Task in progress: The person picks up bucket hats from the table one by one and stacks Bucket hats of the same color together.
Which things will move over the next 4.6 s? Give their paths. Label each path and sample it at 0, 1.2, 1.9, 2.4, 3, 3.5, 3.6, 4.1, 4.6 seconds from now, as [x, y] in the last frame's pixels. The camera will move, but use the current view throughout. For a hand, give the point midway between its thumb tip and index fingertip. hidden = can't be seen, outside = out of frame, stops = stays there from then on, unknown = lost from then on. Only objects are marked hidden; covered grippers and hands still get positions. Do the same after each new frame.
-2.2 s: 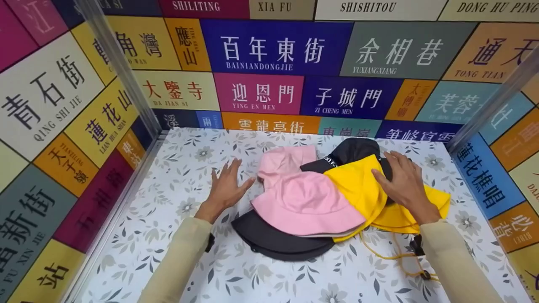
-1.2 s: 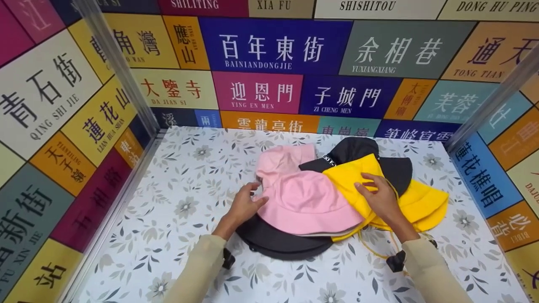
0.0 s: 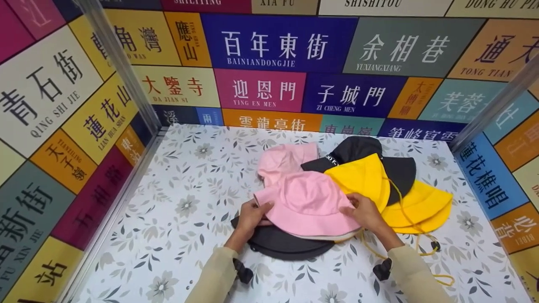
pink bucket hat with cream lining: [307, 205] [303, 200] [285, 196] [270, 192] [255, 193] [247, 194] [246, 195] [235, 196] [224, 201]
left hand: [277, 198] [283, 205] [265, 201] [251, 199] [235, 200] [227, 199] [225, 200] [213, 200] [204, 204]
right hand: [348, 199] [346, 195] [332, 193] [318, 192] [303, 194] [297, 196] [295, 197] [287, 199] [284, 204]

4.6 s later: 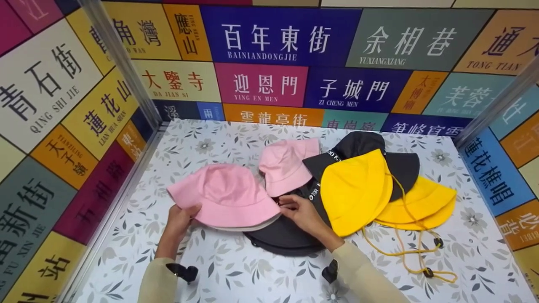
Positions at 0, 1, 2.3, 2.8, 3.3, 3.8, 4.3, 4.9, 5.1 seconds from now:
light pink bucket hat: [287, 165] [287, 165] [287, 165] [284, 155] [285, 155] [281, 155] [285, 147] [290, 114] [292, 110]
right hand: [285, 200] [297, 177] [307, 146] [313, 142] [316, 144] [315, 147] [317, 134] [322, 111] [322, 111]

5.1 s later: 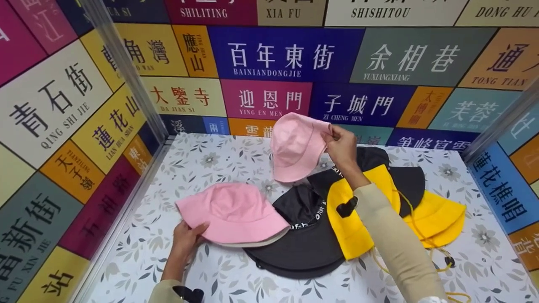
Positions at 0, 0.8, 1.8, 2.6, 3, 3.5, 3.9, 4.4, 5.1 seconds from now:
pink bucket hat with cream lining: [232, 214] [231, 216] [234, 220] [237, 229] [234, 241] [234, 243] [235, 243] stops
light pink bucket hat: [298, 147] [293, 149] [224, 163] [220, 196] [230, 210] [230, 212] [232, 211] [235, 211] [234, 206]
left hand: [210, 215] [197, 211] [203, 214] [190, 207] [202, 206] [199, 211] [207, 209] [213, 213] [215, 208]
right hand: [327, 126] [320, 132] [242, 156] [245, 186] [268, 202] [275, 206] [279, 210] [279, 205] [278, 201]

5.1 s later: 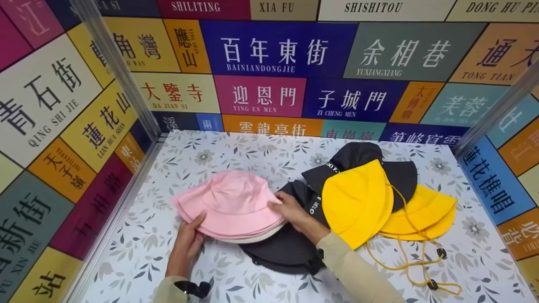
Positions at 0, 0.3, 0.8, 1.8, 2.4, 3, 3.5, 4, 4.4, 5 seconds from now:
pink bucket hat with cream lining: [232, 237] [233, 232] [231, 232] [214, 215] [195, 216] [186, 214] [186, 219] [184, 223] stops
light pink bucket hat: [229, 203] [230, 201] [227, 200] [212, 186] [190, 190] [180, 190] [180, 193] stops
left hand: [210, 205] [214, 206] [210, 206] [199, 192] [179, 197] [166, 199] [159, 210] [151, 216] [153, 217] [163, 208]
right hand: [273, 197] [272, 195] [273, 199] [287, 188] [328, 167] [371, 159] [381, 164] [385, 169] stops

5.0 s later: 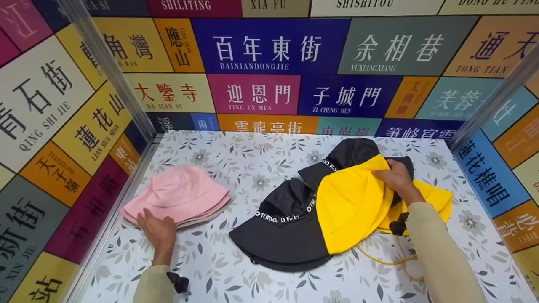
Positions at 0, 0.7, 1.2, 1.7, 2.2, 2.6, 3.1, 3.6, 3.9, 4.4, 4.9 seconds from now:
yellow bucket hat: [353, 203] [348, 203] [336, 186] [326, 184] [314, 167] [300, 160] [300, 179] [299, 200] [300, 205] stops
left hand: [159, 210] [210, 190] [276, 193] [302, 206] [277, 180] [256, 165] [259, 176] [261, 193] [262, 199] stops
right hand: [382, 164] [378, 160] [373, 152] [367, 154] [366, 150] [359, 156] [357, 177] [356, 194] [356, 202] stops

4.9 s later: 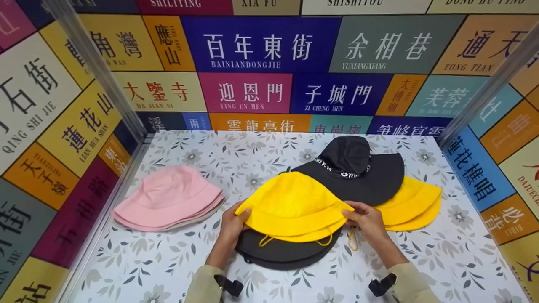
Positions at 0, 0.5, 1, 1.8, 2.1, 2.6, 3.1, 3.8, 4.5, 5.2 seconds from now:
yellow bucket hat: [406, 205] [406, 205] [406, 205] [400, 206] [400, 206] [401, 208] [402, 207] [423, 189] [442, 163] [431, 147]
right hand: [349, 201] [365, 198] [417, 175] [441, 195] [440, 200] [436, 203] [437, 200] [463, 169] [488, 150] [473, 143]

